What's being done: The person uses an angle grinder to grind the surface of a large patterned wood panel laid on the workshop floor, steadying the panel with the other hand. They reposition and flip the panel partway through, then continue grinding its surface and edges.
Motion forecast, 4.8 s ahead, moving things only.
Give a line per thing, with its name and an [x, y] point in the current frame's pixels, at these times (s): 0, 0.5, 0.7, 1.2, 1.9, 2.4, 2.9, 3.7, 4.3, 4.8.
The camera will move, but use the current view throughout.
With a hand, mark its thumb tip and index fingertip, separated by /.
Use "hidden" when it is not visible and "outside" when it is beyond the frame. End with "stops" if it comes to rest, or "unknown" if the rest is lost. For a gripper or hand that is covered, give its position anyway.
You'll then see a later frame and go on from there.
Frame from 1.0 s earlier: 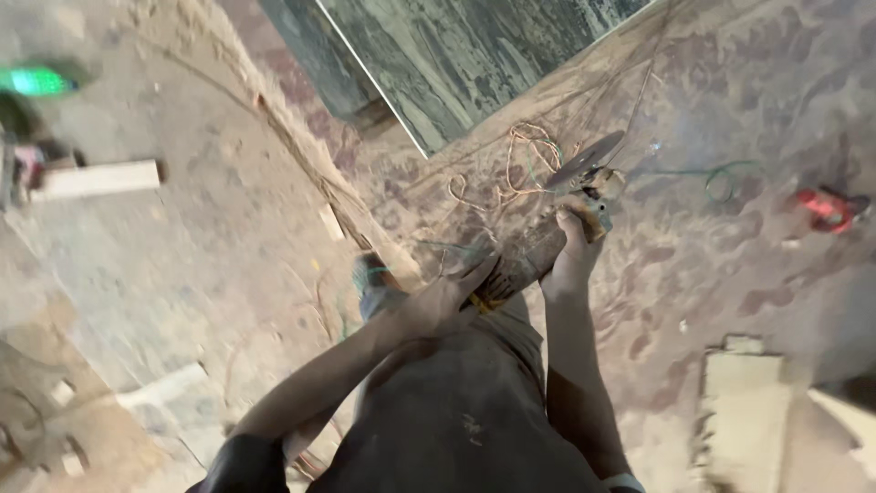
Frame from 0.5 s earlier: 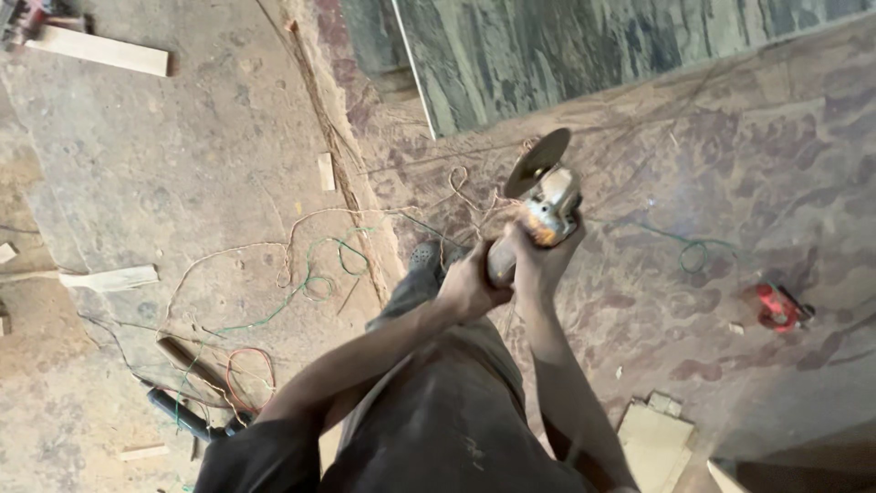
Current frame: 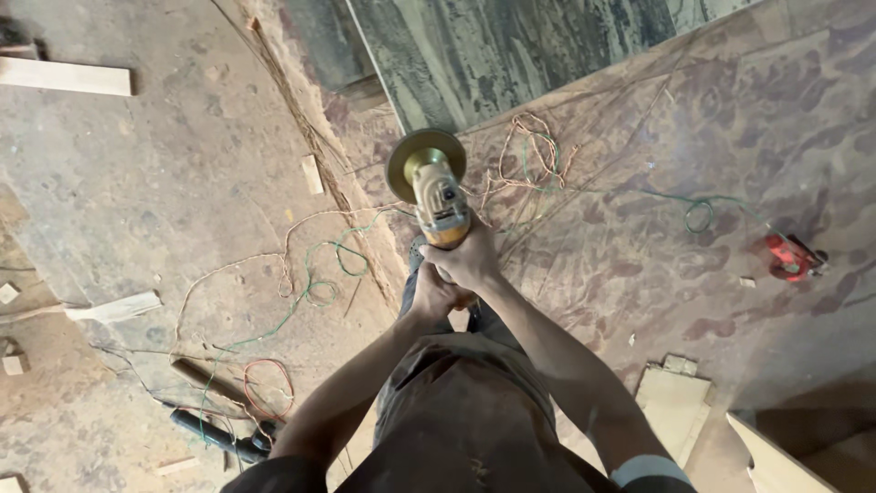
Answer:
orange angle grinder: [441, 208] [560, 155] [665, 103] outside outside outside outside outside outside outside
orange and white twisted power cord: [527, 157] [527, 157] [527, 157] [622, 121] [729, 82] [744, 66] [714, 82] [726, 60] [725, 61] [847, 14]
left hand: [479, 283]/[469, 261] [592, 226]/[574, 198] [696, 176]/[677, 152] outside outside outside outside outside outside outside
right hand: [427, 250]/[441, 219] [548, 190]/[556, 164] [649, 137]/[655, 118] outside outside outside outside outside outside outside

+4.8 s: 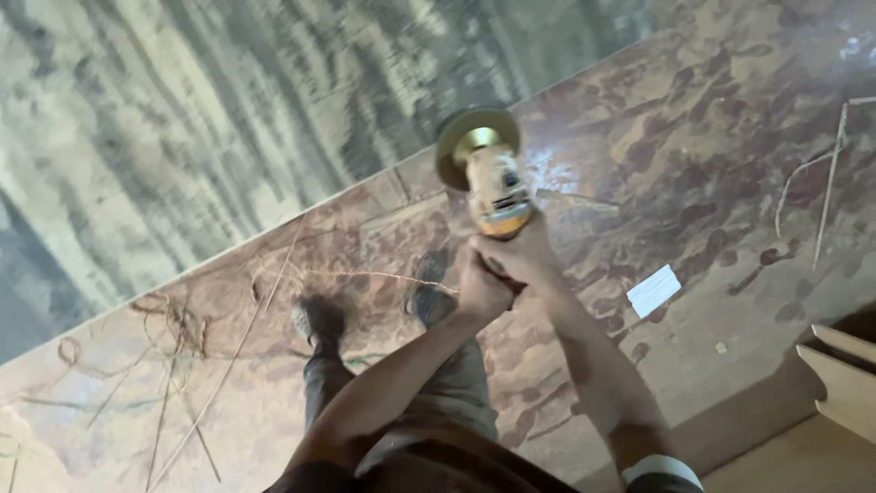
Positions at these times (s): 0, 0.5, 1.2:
orange angle grinder: [498, 200] [703, 127] [543, 243]
orange and white twisted power cord: [253, 288] [314, 279] [256, 323]
left hand: [531, 273]/[496, 243] [664, 212]/[632, 150] [511, 344]/[480, 294]
right hand: [475, 235]/[489, 213] [667, 135]/[689, 109] [525, 238]/[520, 230]

